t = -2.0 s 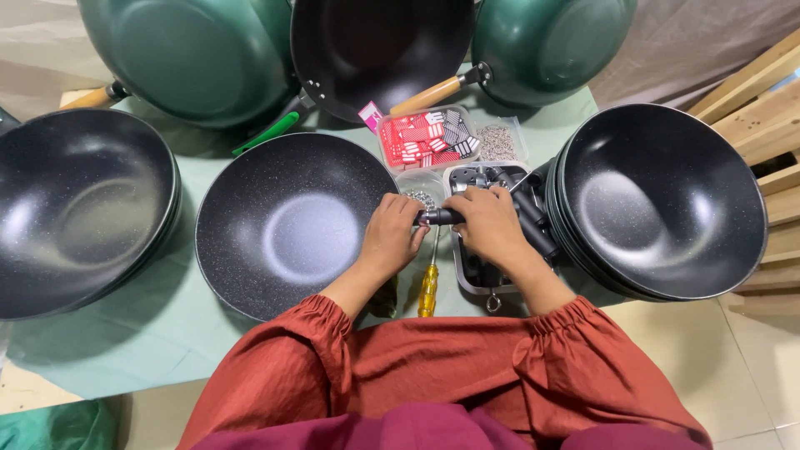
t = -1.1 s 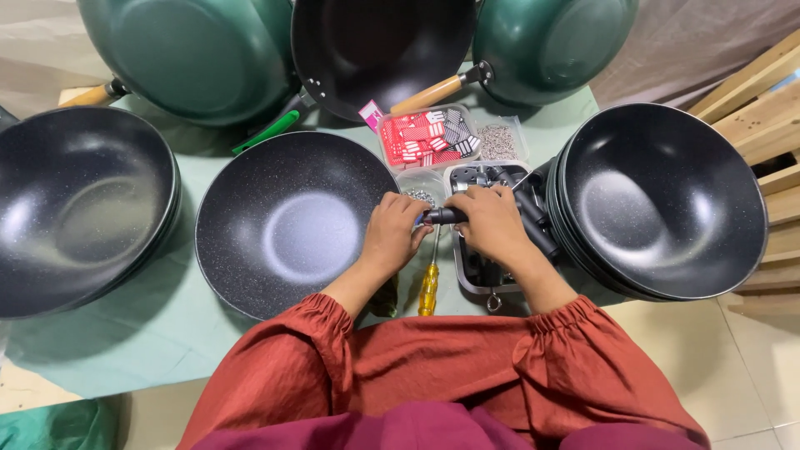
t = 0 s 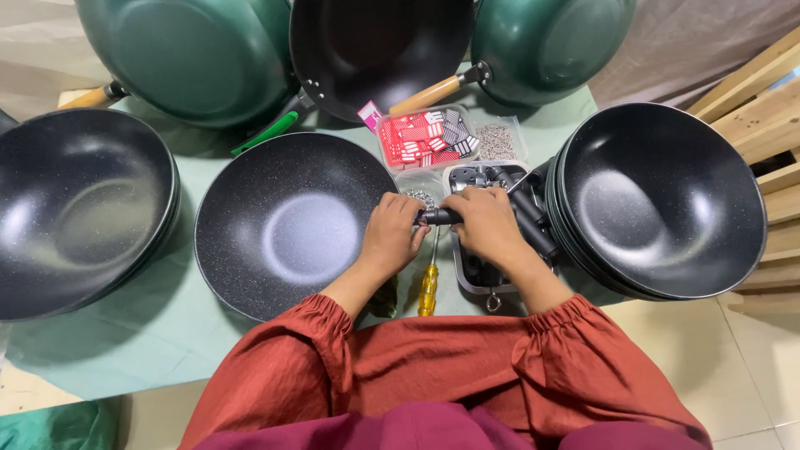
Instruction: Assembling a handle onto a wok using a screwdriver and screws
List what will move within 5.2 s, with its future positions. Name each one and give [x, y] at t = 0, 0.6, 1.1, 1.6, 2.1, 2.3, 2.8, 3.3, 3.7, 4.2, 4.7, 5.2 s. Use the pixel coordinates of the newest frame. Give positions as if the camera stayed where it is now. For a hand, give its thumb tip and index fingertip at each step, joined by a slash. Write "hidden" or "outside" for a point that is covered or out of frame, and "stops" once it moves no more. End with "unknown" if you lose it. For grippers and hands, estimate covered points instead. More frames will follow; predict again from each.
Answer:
black tubular handle grip: [450, 216] [449, 217] [446, 217] [449, 216] [449, 217] [451, 217] [447, 216] [473, 215] stops
long metal eye bolt: [518, 184] [518, 184] [518, 184] [518, 184] [518, 184] [518, 184] [518, 184] [518, 184] [518, 184] [518, 184] [524, 191] [522, 202]
left hand: [427, 229]/[422, 208] [423, 229]/[421, 209] [424, 229]/[424, 207] [423, 229]/[420, 210] [425, 230]/[422, 208] [429, 229]/[422, 209] [431, 233]/[429, 205] [444, 227]/[440, 203] [480, 258]/[485, 241] [474, 266]/[462, 239] [484, 261]/[471, 236] [479, 259]/[474, 239]
right hand: [453, 228]/[443, 207] [452, 229]/[444, 207] [446, 229]/[439, 210] [453, 228]/[443, 207] [445, 228]/[440, 208] [452, 228]/[446, 208] [441, 229]/[440, 207] [497, 193]/[490, 186] [500, 216]/[489, 205] [483, 225]/[491, 219] [497, 229]/[503, 224] [497, 240]/[504, 226]

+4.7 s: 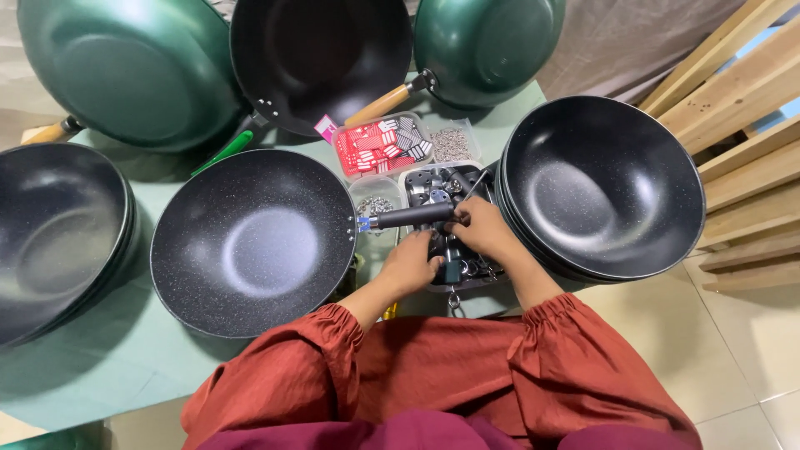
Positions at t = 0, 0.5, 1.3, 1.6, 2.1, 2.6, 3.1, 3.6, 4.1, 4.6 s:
dark green handle end cap: hidden [441, 242] [469, 240] [432, 212] [347, 192] [339, 196] [280, 203] [230, 205] [247, 212] [236, 204]
long metal eye bolt: [474, 188] [471, 199] [495, 206] [446, 187] [336, 164] [329, 168] [307, 220] [317, 207] [313, 204] [307, 221]
left hand: [440, 259]/[429, 236] [438, 257]/[433, 239] [456, 245]/[461, 238] [426, 236]/[429, 230] [360, 218]/[358, 209] [338, 208]/[326, 201] [262, 196]/[258, 177] [186, 201]/[227, 184] [220, 202]/[225, 185] [212, 190]/[217, 181]
right hand: [451, 227]/[457, 221] [450, 237]/[457, 223] [475, 221]/[484, 202] [440, 202]/[449, 167] [356, 240]/[357, 245] [346, 239]/[339, 244] [343, 248]/[335, 251] [358, 242]/[349, 244] [348, 237]/[344, 241] [356, 244]/[351, 244]

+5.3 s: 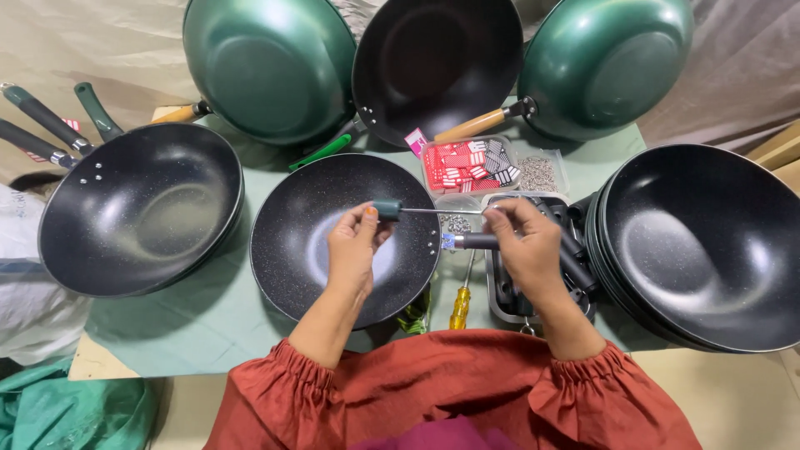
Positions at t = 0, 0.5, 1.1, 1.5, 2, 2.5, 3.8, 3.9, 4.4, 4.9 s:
dark green handle end cap: [386, 210] [428, 228] [373, 205] [397, 207] [413, 216] [423, 225] [424, 221] [429, 224] [456, 225] [566, 218]
long metal eye bolt: [442, 211] [461, 205] [420, 217] [406, 223] [403, 214] [391, 207] [418, 220] [417, 222] [427, 208] [555, 195]
left hand: [371, 208]/[375, 205] [410, 229]/[424, 233] [358, 198]/[356, 197] [407, 218]/[375, 189] [406, 222]/[385, 187] [414, 219]/[408, 209] [382, 216]/[387, 220] [390, 215]/[392, 220] [431, 206]/[436, 201] [496, 229]/[493, 205]
right hand: [486, 209]/[484, 213] [477, 184]/[476, 177] [459, 233]/[451, 228] [420, 251]/[409, 249] [427, 242]/[417, 244] [435, 236]/[424, 233] [460, 219]/[460, 212] [455, 223]/[455, 215] [468, 239]/[459, 226] [570, 226]/[565, 219]

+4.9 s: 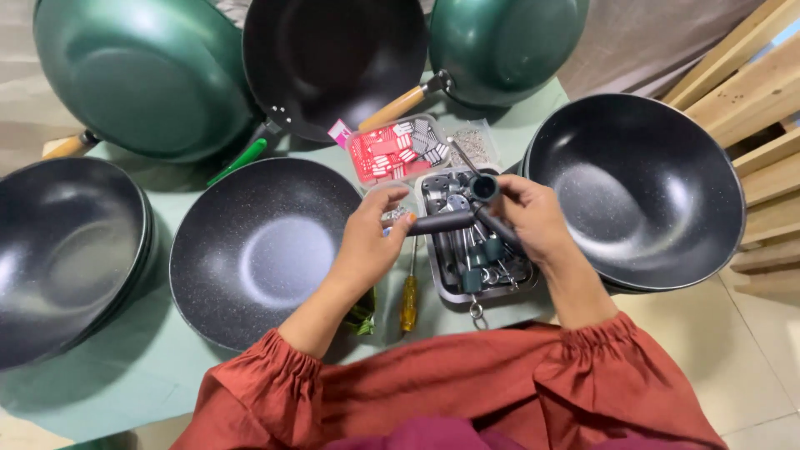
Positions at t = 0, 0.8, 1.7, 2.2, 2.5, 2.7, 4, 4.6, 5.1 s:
dark green handle end cap: [484, 189] [557, 209] [486, 208] [482, 210] stops
long metal eye bolt: [470, 167] [521, 203] [509, 204] [510, 203] [502, 207] stops
left hand: [412, 214]/[407, 190] [415, 228]/[406, 218] [415, 235]/[408, 224] [419, 236]/[411, 226] [411, 236]/[406, 224] [397, 245]/[400, 219] [386, 241]/[387, 220] stops
right hand: [489, 196]/[483, 190] [578, 213]/[569, 207] [524, 201]/[515, 201] [493, 209]/[500, 190] [482, 211]/[490, 196] [481, 211]/[490, 197] [479, 204]/[486, 199] [478, 206]/[485, 202] [478, 220]/[487, 198]

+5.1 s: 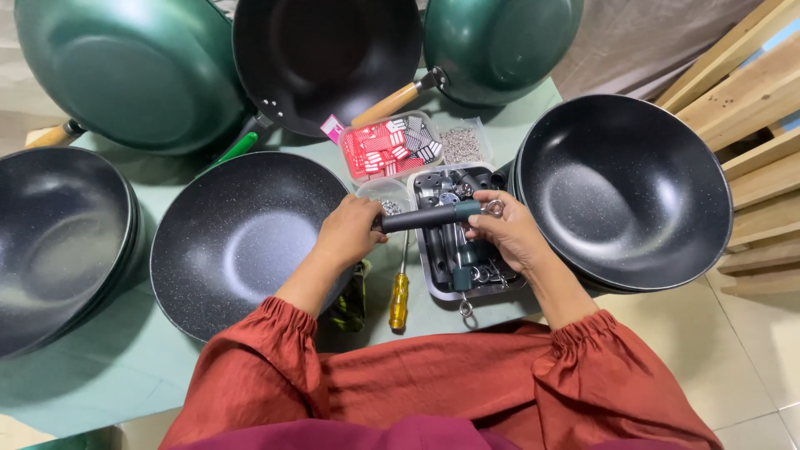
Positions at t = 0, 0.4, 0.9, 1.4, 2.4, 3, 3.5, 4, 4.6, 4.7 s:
left hand: [382, 240]/[380, 219] [383, 240]/[380, 220] [417, 239]/[416, 207] [414, 233]/[415, 209] [383, 240]/[381, 221] stops

